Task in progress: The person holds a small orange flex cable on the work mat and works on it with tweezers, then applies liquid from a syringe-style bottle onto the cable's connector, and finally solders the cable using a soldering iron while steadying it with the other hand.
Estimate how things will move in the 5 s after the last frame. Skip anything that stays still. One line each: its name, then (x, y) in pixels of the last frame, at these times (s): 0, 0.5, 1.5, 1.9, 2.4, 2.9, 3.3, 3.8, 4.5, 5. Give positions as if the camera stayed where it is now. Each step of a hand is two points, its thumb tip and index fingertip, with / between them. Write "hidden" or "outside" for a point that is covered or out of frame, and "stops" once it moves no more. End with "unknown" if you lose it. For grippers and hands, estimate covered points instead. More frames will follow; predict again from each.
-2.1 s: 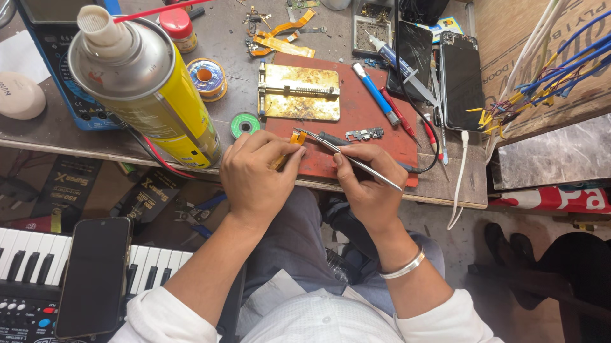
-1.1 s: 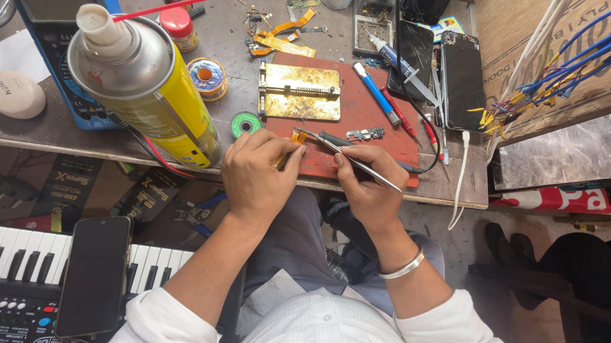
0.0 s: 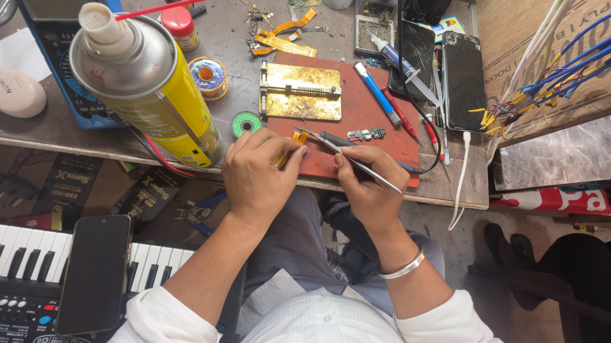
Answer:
silver metal tweezers: (353, 161) (363, 149) (350, 159) stops
right hand: (340, 155)/(347, 150) (347, 146)/(354, 137) (335, 150)/(341, 145) stops

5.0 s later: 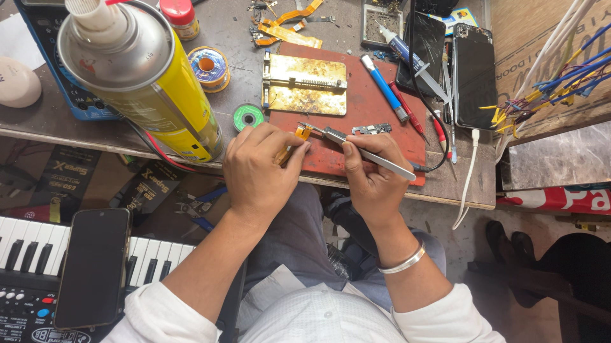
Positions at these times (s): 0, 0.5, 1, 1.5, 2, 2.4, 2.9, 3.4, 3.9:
small orange flex cable: (300, 136) (311, 146) (319, 150) (327, 162) (322, 163) (317, 167) (317, 173) (318, 176) (310, 174)
silver metal tweezers: (364, 152) (387, 156) (397, 154) (399, 155) (398, 160) (401, 171) (395, 205) (396, 205) (396, 200)
left hand: (305, 146)/(296, 144) (314, 156)/(307, 154) (318, 158)/(302, 152) (317, 165)/(311, 162) (310, 171)/(313, 163) (309, 180)/(313, 174) (312, 186)/(314, 179) (311, 187)/(313, 182) (309, 180)/(308, 161)
right hand: (348, 143)/(353, 140) (372, 147)/(375, 143) (382, 145)/(386, 140) (383, 149)/(392, 142) (381, 153)/(391, 147) (392, 171)/(391, 157) (365, 195)/(371, 188) (368, 196)/(373, 188) (368, 190)/(374, 183)

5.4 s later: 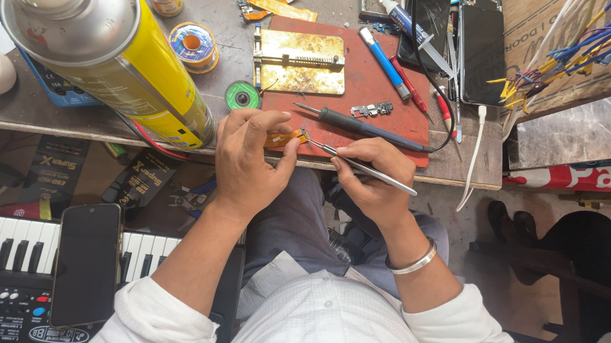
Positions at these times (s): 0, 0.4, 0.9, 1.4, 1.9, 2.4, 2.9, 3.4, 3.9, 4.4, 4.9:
small orange flex cable: (284, 139) (284, 139) (284, 138) (284, 133) (287, 126) stops
silver metal tweezers: (362, 168) (362, 167) (365, 166) (370, 160) (393, 129) (392, 100) (392, 98) (390, 100) (390, 101) (391, 92) (396, 83)
left hand: (293, 141)/(284, 114) (293, 140)/(285, 113) (292, 139)/(285, 113) (288, 131)/(281, 109) (291, 124)/(286, 103) stops
right hand: (336, 160)/(344, 150) (336, 158)/(343, 150) (339, 157)/(346, 149) (346, 150)/(353, 144) (369, 118)/(376, 113) (367, 92)/(371, 84) (366, 92)/(372, 83) (362, 94)/(370, 85) (364, 93)/(371, 84) (362, 81)/(370, 81) (369, 71)/(376, 76)

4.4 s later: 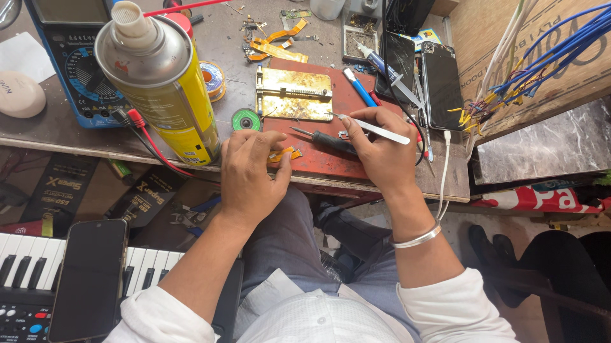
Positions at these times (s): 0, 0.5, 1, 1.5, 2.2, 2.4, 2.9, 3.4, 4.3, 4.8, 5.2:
small orange flex cable: (283, 154) (283, 155) (283, 155) (283, 156) (283, 156) (284, 156) (285, 156) (285, 156) (285, 157) (291, 157) (304, 163)
silver metal tweezers: (371, 128) (375, 121) (375, 122) (375, 121) (362, 101) (363, 102) (371, 102) (374, 101) (414, 146) (371, 184) (374, 187)
left hand: (285, 155)/(283, 136) (286, 155)/(284, 136) (285, 155)/(283, 136) (285, 156)/(283, 138) (286, 156)/(284, 137) (286, 156)/(284, 137) (287, 156)/(285, 137) (287, 155)/(286, 136) (287, 156)/(285, 137) (286, 158)/(283, 140) (297, 165)/(280, 141)
right hand: (346, 119)/(353, 119) (351, 111)/(357, 115) (353, 110)/(359, 116) (354, 108)/(357, 115) (337, 101)/(336, 102) (339, 101)/(337, 105) (359, 93)/(344, 105) (364, 93)/(346, 104) (386, 134)/(385, 122) (347, 174)/(349, 163) (355, 172)/(353, 159)

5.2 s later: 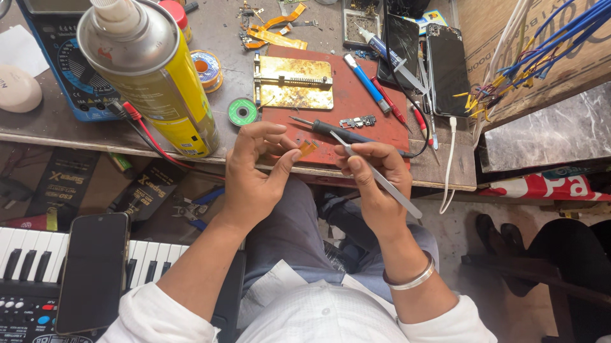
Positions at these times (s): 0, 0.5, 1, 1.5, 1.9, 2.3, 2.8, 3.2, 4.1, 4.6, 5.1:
small orange flex cable: (305, 151) (321, 161) (324, 164) (325, 168) (322, 163) (321, 162) (324, 166) (325, 164) (329, 169) stops
silver metal tweezers: (376, 174) (381, 170) (382, 173) (380, 174) (394, 178) (387, 180) (376, 181) (378, 180) (372, 177) stops
left hand: (298, 153)/(280, 129) (309, 169)/(287, 142) (311, 173)/(288, 146) (313, 175)/(292, 153) (308, 170)/(285, 148) (307, 171)/(285, 146) (316, 174)/(298, 149) (317, 173)/(298, 141) (321, 176)/(304, 144) stops
right hand: (356, 159)/(355, 147) (351, 159)/(355, 147) (346, 165)/(357, 150) (343, 165)/(353, 158) (353, 159)/(368, 155) (353, 161)/(370, 158) (341, 167)/(358, 159) (351, 166)/(360, 161) (342, 172)/(354, 158) stops

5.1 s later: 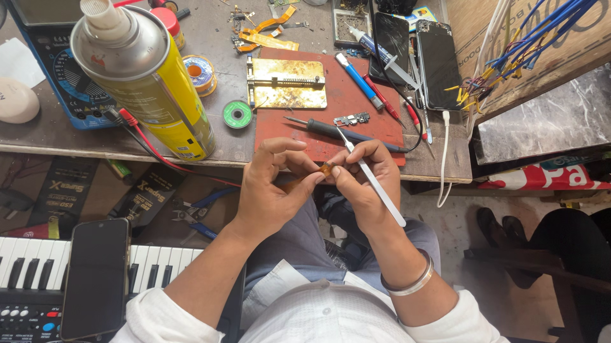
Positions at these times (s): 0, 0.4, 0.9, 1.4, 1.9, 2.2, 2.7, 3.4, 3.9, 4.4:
left hand: (319, 177)/(302, 145) (318, 175)/(300, 143) (318, 176)/(301, 144) (320, 176)/(303, 144) (318, 176)/(300, 143) (316, 173)/(296, 139) (314, 173)/(295, 140) (312, 168)/(292, 135) (320, 178)/(316, 170) (323, 182)/(316, 169)
right hand: (337, 170)/(350, 158) (337, 169)/(350, 157) (343, 168)/(351, 155) (335, 170)/(349, 158) (338, 167)/(350, 158) (345, 161)/(360, 155) (342, 162)/(355, 157) (337, 161)/(353, 154) (346, 158)/(360, 153) (348, 158)/(357, 151)

